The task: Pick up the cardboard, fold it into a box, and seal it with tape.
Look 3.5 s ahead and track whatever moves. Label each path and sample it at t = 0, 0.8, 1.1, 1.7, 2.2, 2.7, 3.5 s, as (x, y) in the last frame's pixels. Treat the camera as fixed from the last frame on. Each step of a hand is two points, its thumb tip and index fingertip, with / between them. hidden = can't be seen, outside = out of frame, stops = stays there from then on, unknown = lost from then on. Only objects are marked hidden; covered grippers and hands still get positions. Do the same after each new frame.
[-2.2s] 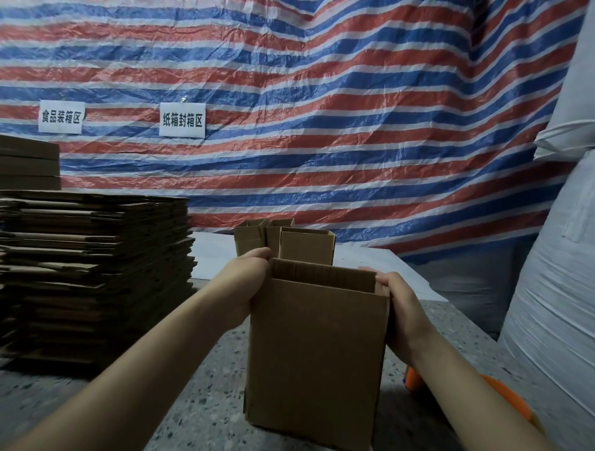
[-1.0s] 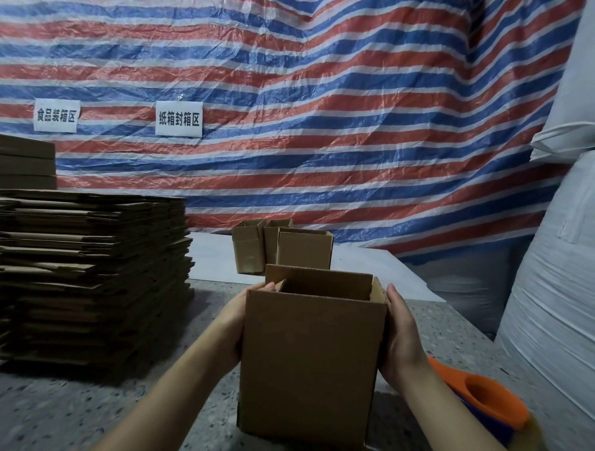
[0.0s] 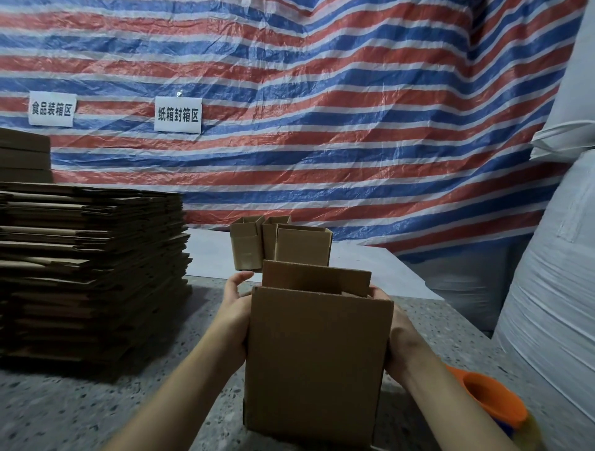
brown cardboard box: (317, 355) (312, 354) (311, 359) (310, 361) (311, 367) (319, 373) (324, 375)
orange and blue tape dispenser: (489, 402) (489, 402) (489, 402) (489, 402) (489, 402) (489, 402) (466, 412)
left hand: (276, 298)/(260, 273) (285, 291)/(285, 293) (286, 295)/(270, 276) (293, 305)/(289, 251) (293, 292)/(284, 306) (353, 341)/(334, 301) (352, 341)/(346, 292)
right hand: (347, 294)/(343, 283) (357, 294)/(342, 292) (361, 291)/(342, 287) (346, 306)/(349, 282) (354, 299)/(347, 306) (356, 298)/(347, 305) (427, 373)/(476, 407)

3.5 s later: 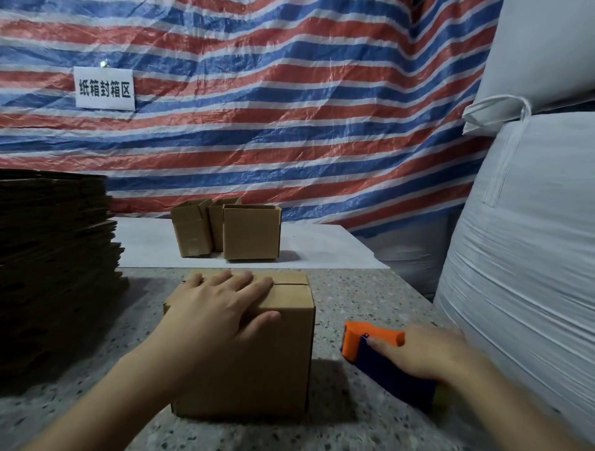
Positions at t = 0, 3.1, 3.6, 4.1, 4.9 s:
brown cardboard box: (251, 352) (224, 326) stops
orange and blue tape dispenser: (395, 366) hidden hidden (220, 217) (329, 235)
left hand: (275, 313)/(279, 266) (195, 172)/(211, 219) (218, 209)/(230, 218) (214, 226)/(222, 230) (196, 238)/(203, 242)

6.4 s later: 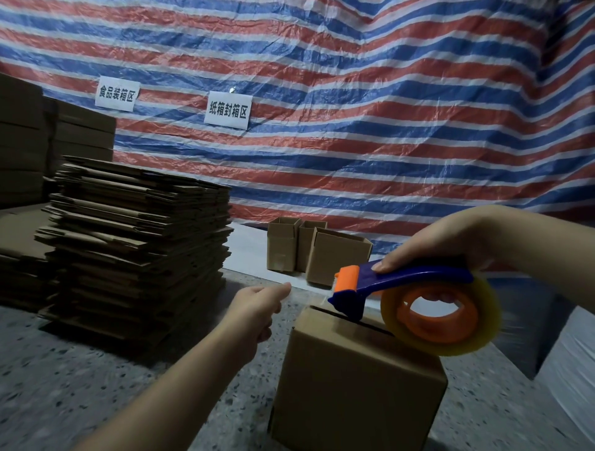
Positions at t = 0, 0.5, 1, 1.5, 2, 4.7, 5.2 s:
brown cardboard box: (358, 381) (358, 381) (357, 386) (358, 383) (359, 389) (377, 399) (372, 401)
orange and blue tape dispenser: (420, 301) (417, 302) (412, 303) (414, 303) (412, 304) (584, 390) (577, 400)
left hand: (289, 283)/(284, 300) (313, 292)/(288, 316) (313, 307)/(313, 327) (297, 287)/(285, 324) (335, 302)/(344, 292) (466, 381)/(436, 312) (466, 389)/(447, 334)
right hand: (379, 276)/(393, 284) (373, 278)/(392, 286) (369, 282)/(388, 287) (367, 284)/(387, 290) (366, 284)/(384, 287) (525, 352)/(515, 354) (527, 358)/(523, 366)

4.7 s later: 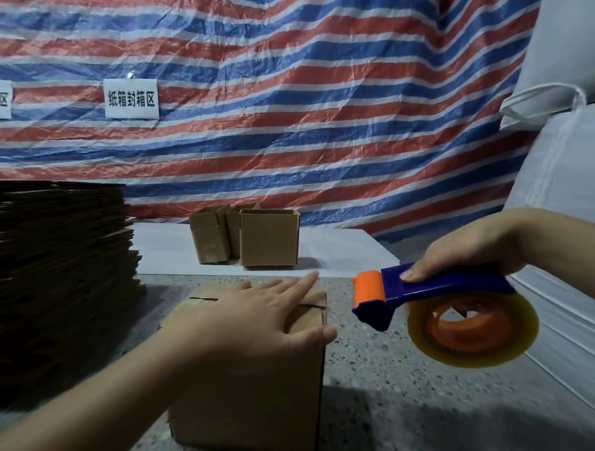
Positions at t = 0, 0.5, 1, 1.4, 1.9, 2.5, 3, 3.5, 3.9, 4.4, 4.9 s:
brown cardboard box: (251, 377) (250, 380) (249, 383) (249, 383) (246, 383) (244, 381) (242, 384) (245, 383) (246, 380) (251, 368) (262, 320)
orange and blue tape dispenser: (451, 309) (452, 319) (450, 314) (429, 307) (437, 362) (401, 369) (433, 394) stops
left hand: (334, 332)/(325, 267) (334, 341)/(336, 287) (333, 341)/(335, 288) (336, 341)/(343, 290) (335, 344)/(340, 289) (334, 343)/(342, 289) (326, 361)/(339, 287) (328, 364)/(339, 286) (316, 374)/(324, 262) (207, 249)/(199, 261) (186, 251)/(223, 287)
right hand: (406, 286)/(407, 290) (414, 291)/(417, 299) (401, 307)/(429, 312) (362, 307)/(402, 287) (385, 351)/(433, 355) (365, 372)/(405, 374) (322, 324)/(317, 283) (326, 308)/(318, 290) (318, 290)/(322, 283) (351, 273)/(344, 300) (345, 264)/(309, 298)

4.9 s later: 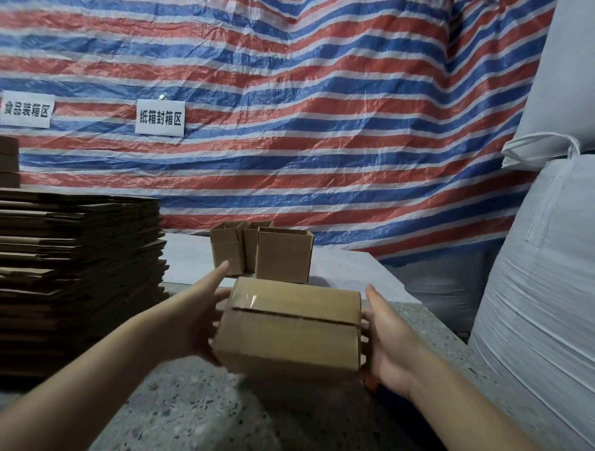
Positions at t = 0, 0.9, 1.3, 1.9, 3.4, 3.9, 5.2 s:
brown cardboard box: (290, 330) (295, 357) (297, 323) (298, 274) (307, 256) (302, 250) (302, 250)
brown cardboard box: (73, 193) (73, 193) (73, 193) (73, 193) (73, 193) (73, 193) (59, 197)
left hand: (232, 265)/(256, 299) (258, 353)/(245, 302) (278, 330)/(247, 275) (293, 274)/(263, 243) (293, 270)/(288, 271) (262, 266)/(264, 266) (126, 211)/(94, 217)
right hand: (364, 286)/(330, 314) (329, 369)/(345, 326) (330, 313)/(335, 298) (317, 263)/(332, 261) (306, 266)/(312, 270) (288, 263)/(284, 269) (194, 207)/(196, 216)

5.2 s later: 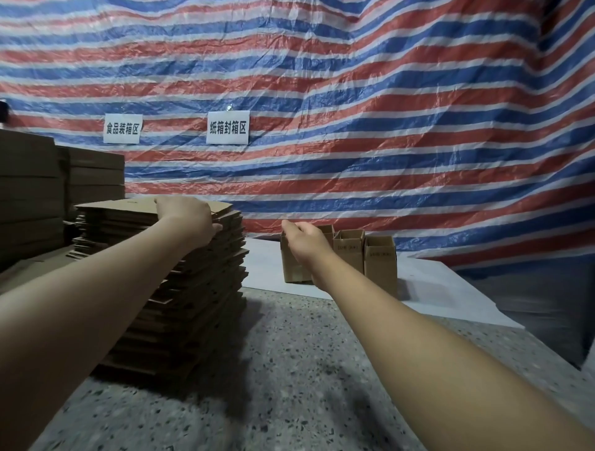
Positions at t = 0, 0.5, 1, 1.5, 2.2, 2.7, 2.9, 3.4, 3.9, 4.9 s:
brown cardboard box: (151, 205) (173, 196) (309, 191) (350, 278) (349, 350) (349, 355) (350, 356) (361, 365) (360, 371) (371, 363)
left hand: (219, 220)/(192, 226) (233, 177)/(225, 182) (290, 133)/(291, 139) (304, 200)/(308, 219) (314, 281)/(315, 280) (325, 289)/(328, 296) (312, 285)/(336, 284) (338, 299)/(342, 277) (357, 302)/(357, 300) (353, 302)/(357, 294)
right hand: (284, 217)/(283, 225) (293, 212)/(293, 224) (397, 168)/(402, 183) (445, 207)/(449, 219) (443, 289)/(455, 305) (442, 291)/(446, 309) (444, 284)/(408, 298) (460, 299)/(422, 296) (473, 300)/(421, 312) (449, 280)/(416, 291)

